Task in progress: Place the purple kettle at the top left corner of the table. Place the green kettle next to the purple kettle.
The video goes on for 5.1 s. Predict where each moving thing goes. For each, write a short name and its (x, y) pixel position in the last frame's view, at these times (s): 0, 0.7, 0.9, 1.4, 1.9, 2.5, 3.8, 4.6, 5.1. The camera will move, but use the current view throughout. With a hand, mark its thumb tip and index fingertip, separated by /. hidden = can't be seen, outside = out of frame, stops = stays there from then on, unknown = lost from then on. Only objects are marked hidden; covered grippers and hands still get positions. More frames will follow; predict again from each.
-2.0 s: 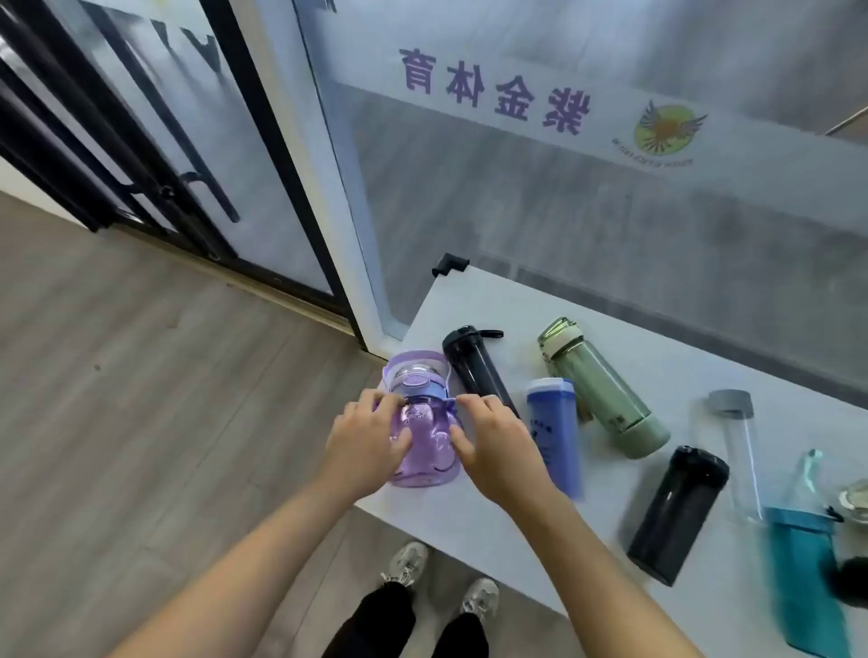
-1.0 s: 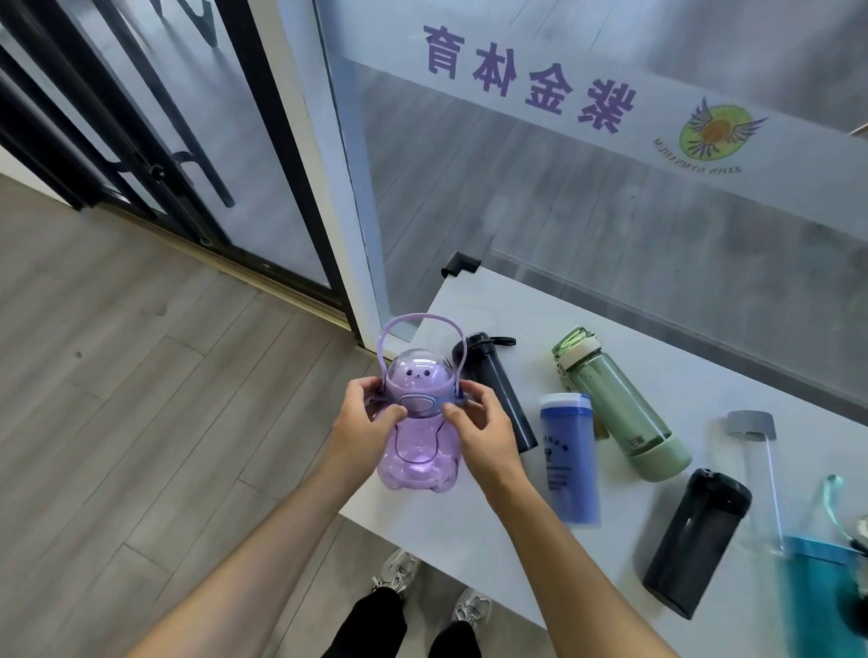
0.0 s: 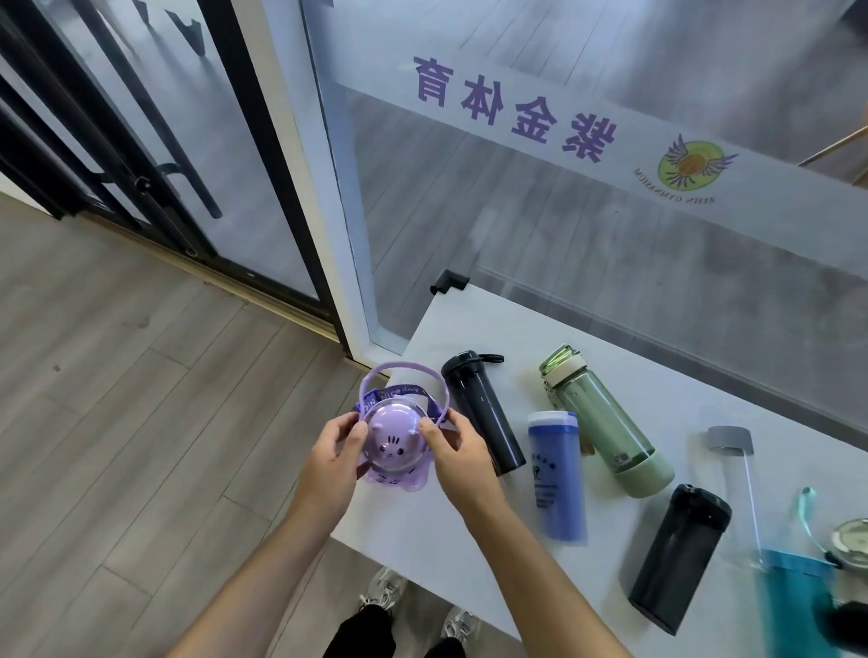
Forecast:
purple bear-shaped bottle with handle: (397, 437) (454, 293) (469, 296) (486, 292) stops
green bottle: (606, 422) (606, 422) (606, 422) (606, 422) (606, 422) (606, 422) (607, 368) (594, 315) (591, 319)
left hand: (360, 424)/(361, 413) (429, 272)/(428, 271) (449, 269)/(449, 274) (470, 256)/(469, 266) (471, 260)/(467, 270) (486, 402)/(486, 384) (509, 437)/(510, 398) stops
right hand: (425, 417)/(430, 405) (482, 276)/(477, 274) (496, 279)/(490, 282) (514, 269)/(509, 274) (518, 269)/(517, 274) (534, 370)/(542, 357) (581, 337)/(613, 309) (582, 317)/(628, 285) (581, 344)/(631, 307)

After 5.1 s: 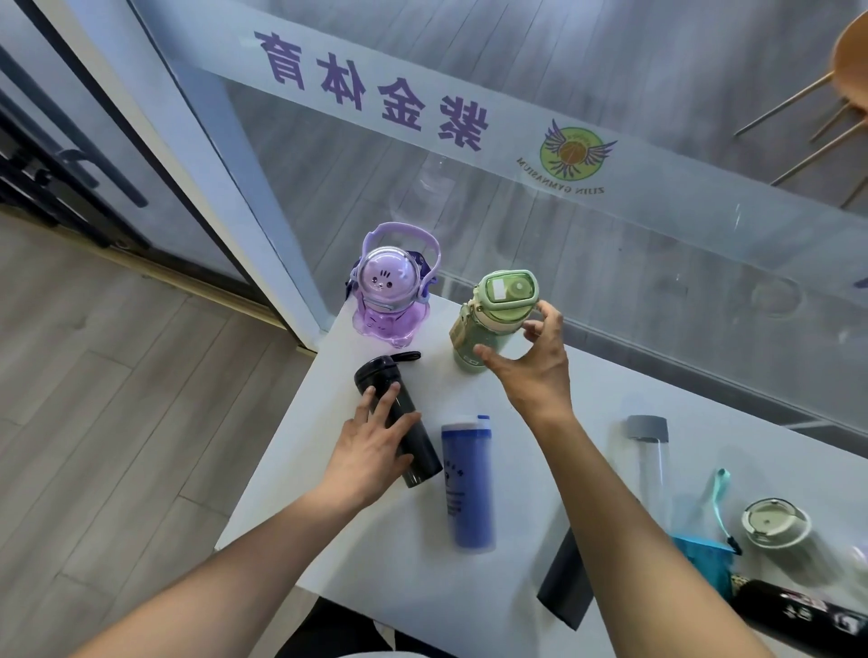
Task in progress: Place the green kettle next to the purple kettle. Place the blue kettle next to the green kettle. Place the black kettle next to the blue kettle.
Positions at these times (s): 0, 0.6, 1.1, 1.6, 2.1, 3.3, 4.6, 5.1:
blue bottle with white lid: (468, 482) (497, 460) (569, 371) (569, 360) stops
black bottle with loop strap: (399, 421) (399, 421) (399, 421) (399, 421) (396, 421) (618, 484) (749, 389) (695, 398)
left hand: (411, 453)/(416, 409) (408, 452)/(415, 413) (415, 453)/(418, 416) (412, 446)/(416, 415) (421, 445)/(410, 399) (588, 540)/(647, 520) (662, 523)/(670, 445) (646, 533)/(652, 462)
right hand: (476, 350)/(529, 305) (476, 417)/(520, 397) (545, 380)/(598, 346) (546, 372)/(599, 337) (529, 459)/(583, 430) (632, 463)/(651, 437) (730, 395)/(772, 356) (669, 406)/(697, 358)

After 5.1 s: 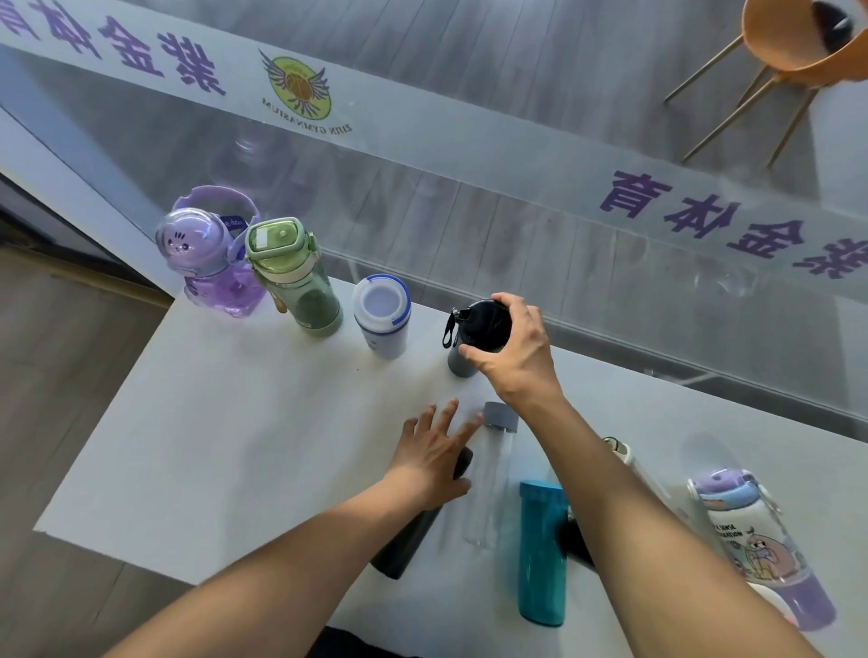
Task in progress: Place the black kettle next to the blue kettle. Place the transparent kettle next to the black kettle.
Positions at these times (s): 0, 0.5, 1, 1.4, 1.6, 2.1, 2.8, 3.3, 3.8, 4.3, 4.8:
transparent bottle with grey cap: (491, 472) (491, 472) (491, 472) (491, 472) (491, 474) (497, 459) (552, 371) stops
left hand: (469, 479)/(478, 410) (439, 497)/(449, 428) (441, 499)/(449, 429) (442, 498)/(446, 428) (443, 457)/(442, 399) (452, 367)/(489, 313) (448, 380)/(487, 320) (455, 376)/(486, 318) (484, 384)/(505, 331) (553, 422)/(573, 368) (556, 423)/(571, 362)
right hand: (463, 348)/(493, 299) (463, 346)/(496, 298) (455, 345)/(490, 301) (482, 377)/(531, 330) (481, 403)/(527, 387) (492, 404)/(524, 400) (538, 379)/(573, 340) (538, 379)/(576, 337) (600, 409)/(637, 373) (667, 424)/(684, 395) (601, 492)/(619, 443)

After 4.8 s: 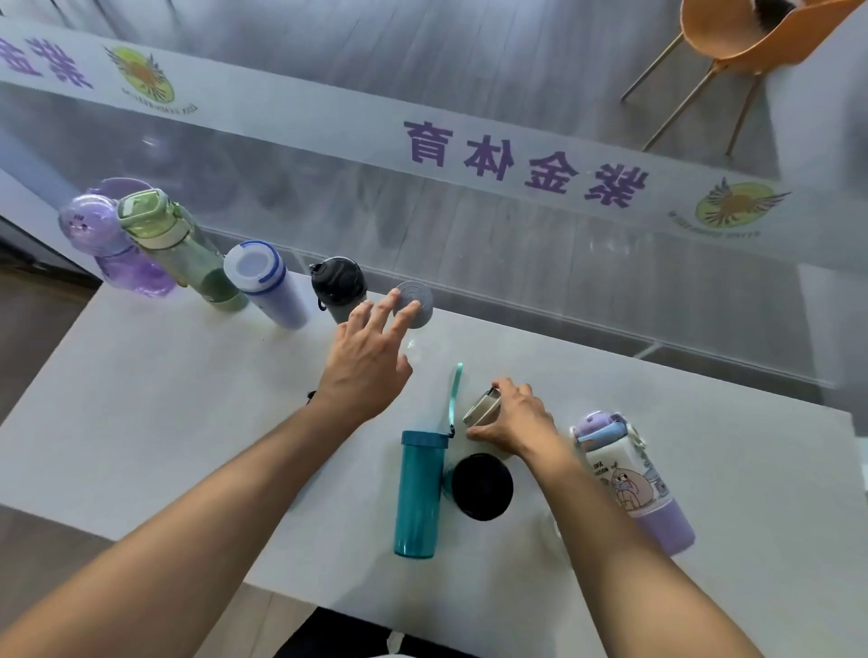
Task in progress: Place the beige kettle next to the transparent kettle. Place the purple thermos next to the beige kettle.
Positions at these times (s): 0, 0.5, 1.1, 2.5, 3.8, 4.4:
clear bottle with beige lid: (494, 414) (502, 378) (460, 359) (490, 350) stops
purple cartoon thermos: (633, 482) (633, 482) (633, 482) (633, 482) (615, 458) (605, 411)
left hand: (400, 360)/(410, 304) (399, 367)/(409, 305) (403, 366)/(410, 303) (412, 357)/(420, 311) (501, 491)/(509, 467) (500, 489)/(507, 467)
right hand: (465, 432)/(494, 391) (474, 388)/(513, 343) (440, 381)/(464, 327) (521, 366)/(555, 328) (589, 446)/(619, 424) (585, 401)/(634, 348)

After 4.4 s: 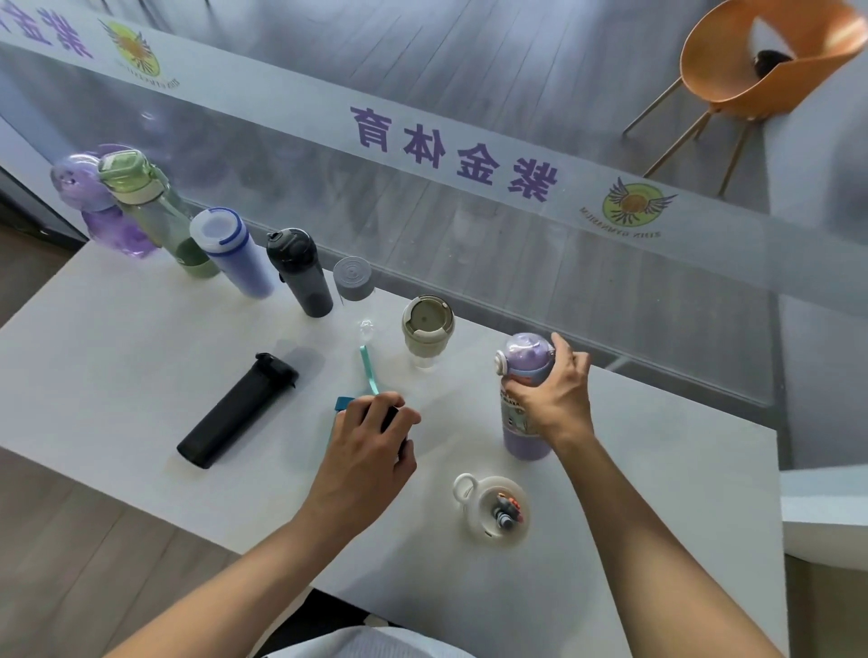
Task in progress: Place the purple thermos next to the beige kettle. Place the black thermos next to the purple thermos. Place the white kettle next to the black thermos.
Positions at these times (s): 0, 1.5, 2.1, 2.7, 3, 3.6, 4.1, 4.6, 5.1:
purple cartoon thermos: (526, 395) (505, 354) stops
tall black thermos: (389, 425) (377, 436) (463, 416) (584, 412) (580, 390) (586, 381) stops
white bottle with ring and figurine lid: (496, 509) (496, 509) (496, 509) (496, 509) (496, 509) (496, 509) (487, 506) (512, 519) (587, 491)
left hand: (401, 442)/(410, 423) (388, 469)/(382, 395) (469, 453)/(469, 376) (511, 515)/(511, 462) (515, 542)/(521, 473) (503, 546)/(512, 479) (493, 555)/(509, 474) (522, 569)/(540, 475) (543, 540)/(557, 478)
right hand: (501, 378)/(554, 337) (467, 423)/(503, 380) (445, 449)/(473, 400) (558, 433)/(592, 403) (561, 407)/(589, 383) (567, 396)/(594, 373) (553, 482)/(582, 439) (521, 565)/(540, 485) (589, 534)/(623, 475)

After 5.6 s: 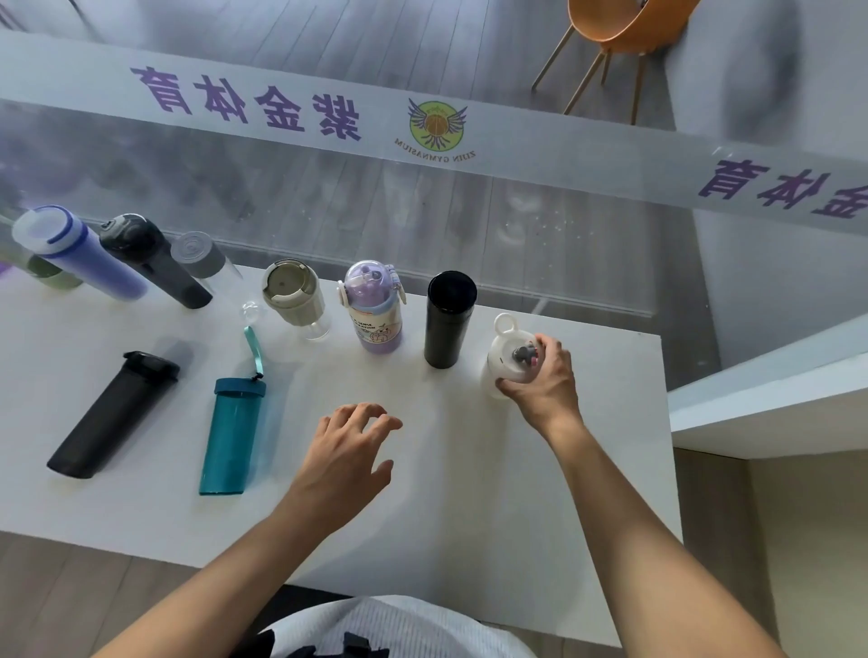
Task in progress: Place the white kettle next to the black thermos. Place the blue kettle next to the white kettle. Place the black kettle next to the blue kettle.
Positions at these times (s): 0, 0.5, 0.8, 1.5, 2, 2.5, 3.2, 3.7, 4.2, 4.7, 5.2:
teal-blue bottle with strap: (232, 436) (232, 436) (232, 436) (232, 436) (232, 436) (228, 439) (309, 443) (488, 544) (592, 482) (598, 390) (601, 361)
black bottle with flip lid: (113, 414) (113, 414) (113, 414) (113, 414) (113, 414) (128, 405) (197, 410) (359, 508) (462, 486) (492, 439) (499, 437)
left hand: (393, 465)/(397, 425) (384, 466)/(387, 429) (380, 472)/(383, 436) (313, 471)/(315, 445) (162, 446)/(167, 420) (152, 381)/(147, 337) (210, 419)/(208, 359) (373, 524)/(369, 458) (470, 501)/(475, 437) (503, 462)/(505, 400) (519, 465)/(515, 400)
right hand: (499, 383)/(529, 341) (504, 364)/(533, 320) (502, 365)/(533, 321) (395, 422)/(410, 389) (231, 407)/(253, 372) (210, 394)/(253, 375) (299, 428)/(346, 387) (471, 547)/(525, 502) (575, 501)/(622, 451) (586, 409)/(621, 361) (591, 376)/(621, 328)

